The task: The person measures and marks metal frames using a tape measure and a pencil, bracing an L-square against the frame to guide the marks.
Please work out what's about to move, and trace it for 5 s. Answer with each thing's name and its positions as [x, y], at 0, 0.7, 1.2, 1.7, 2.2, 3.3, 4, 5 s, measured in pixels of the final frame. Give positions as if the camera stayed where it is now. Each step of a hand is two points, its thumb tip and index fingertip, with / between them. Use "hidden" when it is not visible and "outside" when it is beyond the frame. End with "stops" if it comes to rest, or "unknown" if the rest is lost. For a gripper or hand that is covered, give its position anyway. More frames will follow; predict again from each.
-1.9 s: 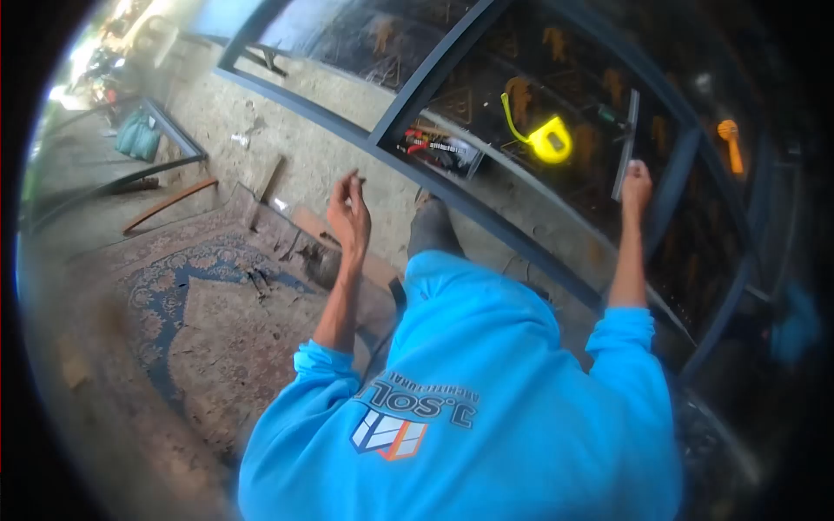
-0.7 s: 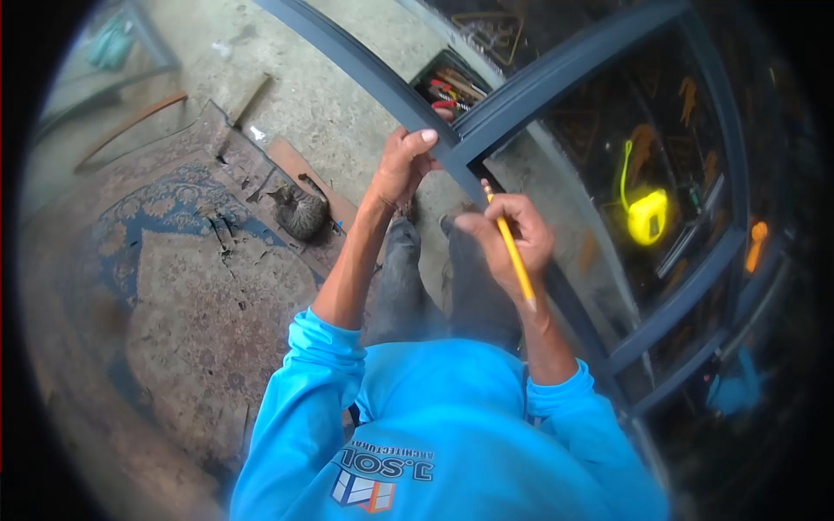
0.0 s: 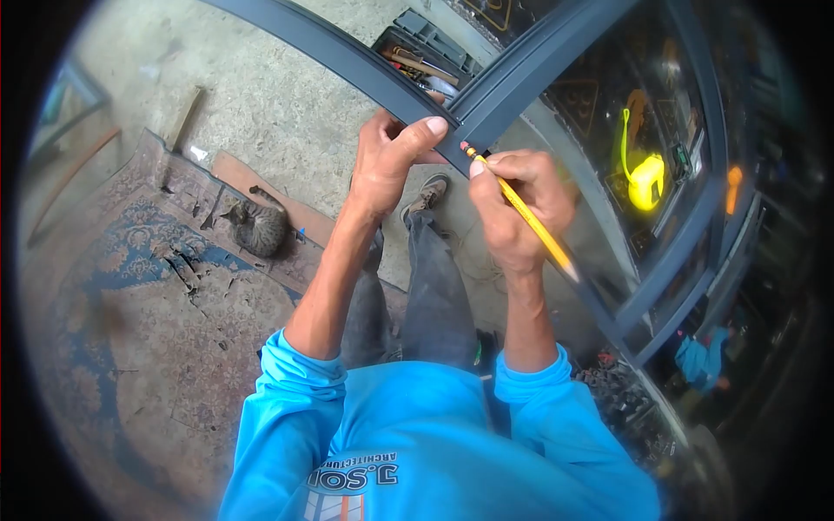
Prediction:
yellow pencil: [521, 212] [524, 219] [525, 215] [516, 220] [514, 228] [524, 236] [518, 234] [508, 234]
right hand: [476, 171]/[492, 173] [476, 184]/[490, 184] [478, 180]/[494, 185] [472, 180]/[489, 183] [472, 188]/[488, 189] [482, 197]/[497, 199] [486, 189]/[502, 194] [482, 200]/[499, 203]

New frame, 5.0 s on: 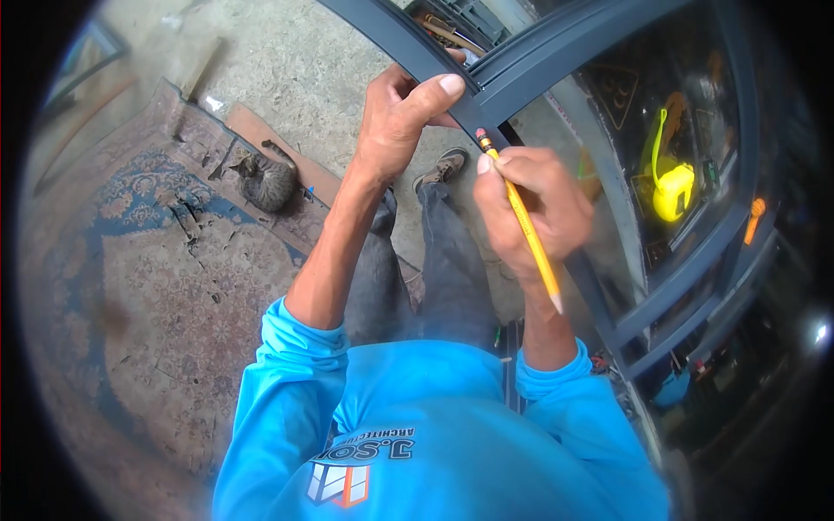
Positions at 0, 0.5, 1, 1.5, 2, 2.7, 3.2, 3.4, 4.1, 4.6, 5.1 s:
yellow pencil: [520, 219] [548, 198] [534, 197] [540, 175] [536, 171] [535, 180] [555, 217] [546, 201] [557, 197] [559, 191] [563, 191]
right hand: [495, 176]/[514, 181] [499, 168]/[516, 147] [492, 155]/[513, 157] [495, 143]/[516, 139] [490, 134]/[512, 131] [484, 146]/[503, 147] [507, 175]/[527, 174] [499, 167]/[520, 164] [510, 164]/[527, 158] [514, 155]/[530, 152] [510, 155]/[528, 155]

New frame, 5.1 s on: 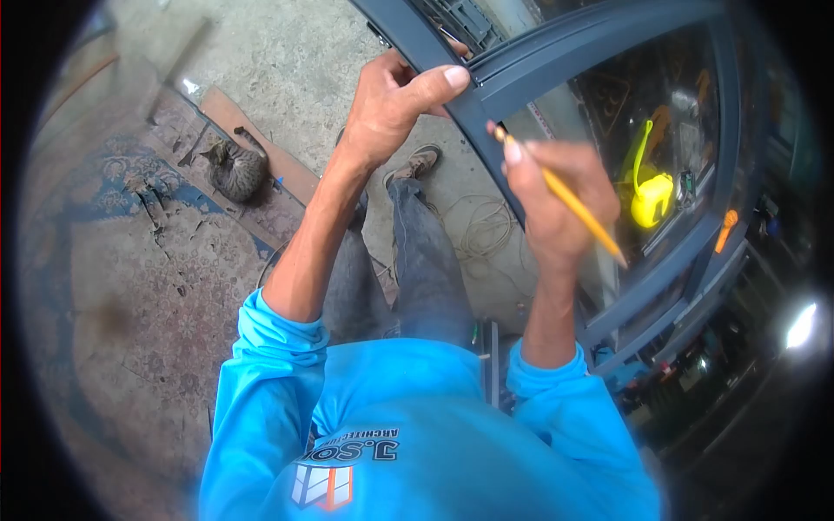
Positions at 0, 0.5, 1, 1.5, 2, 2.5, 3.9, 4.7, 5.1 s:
yellow pencil: [559, 193] [559, 194] [547, 204] [549, 194] [553, 198] [550, 182] [652, 320] [669, 244] [672, 206]
yellow tape measure: [652, 199] [652, 199] [652, 199] [652, 199] [652, 199] [652, 199] [652, 199] [658, 195] [611, 246]
left hand: [461, 75]/[462, 59] [461, 75]/[462, 59] [461, 76]/[463, 57] [460, 74]/[462, 55] [463, 80]/[459, 57] [464, 76]/[458, 56] [549, 205]/[394, 57] [634, 242]/[622, 203] [651, 210]/[628, 218]
right hand: [508, 153]/[527, 154] [520, 161]/[537, 160] [500, 169]/[518, 164] [505, 159]/[524, 159] [501, 155]/[523, 154] [502, 141]/[524, 144] [640, 285]/[629, 284] [631, 198]/[667, 188] [656, 231]/[659, 195]

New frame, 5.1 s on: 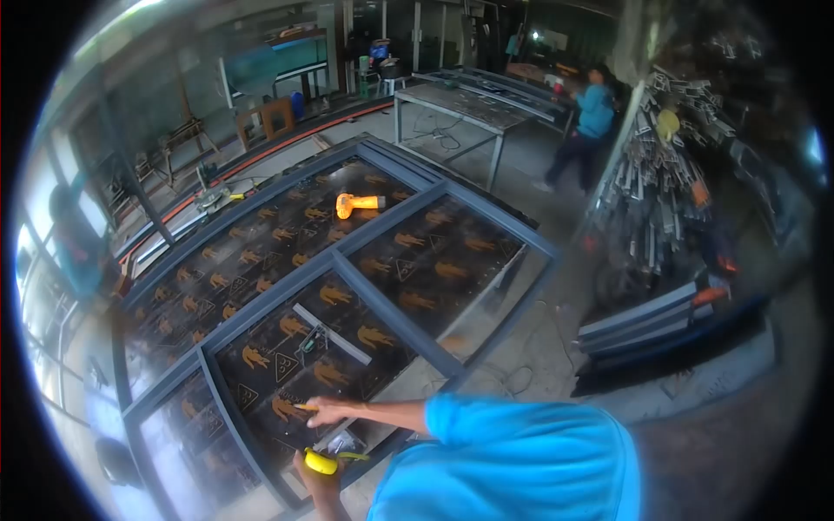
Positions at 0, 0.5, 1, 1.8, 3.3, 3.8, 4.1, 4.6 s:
yellow pencil: [302, 408] [287, 466] outside [324, 470] [341, 474] stops
yellow tape measure: [321, 462] [288, 511] outside [340, 487] [356, 491] stops
left hand: [294, 454]/[311, 449] [269, 499]/[280, 487] outside outside [290, 501]/[295, 500] stops
right hand: [313, 424]/[306, 410] [292, 442]/[287, 432] outside [318, 477]/[329, 471] [335, 482]/[344, 477] stops

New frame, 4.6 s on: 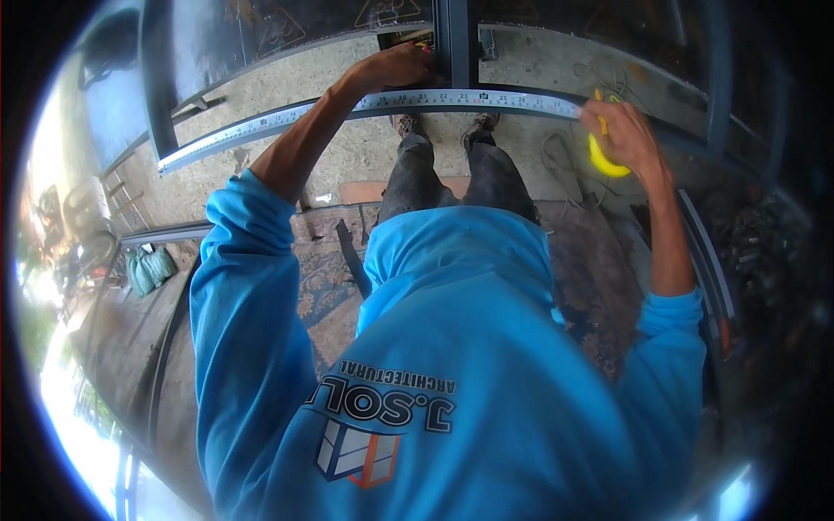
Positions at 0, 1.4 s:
left hand: [434, 76]/[438, 73] [303, 111]/[307, 109]

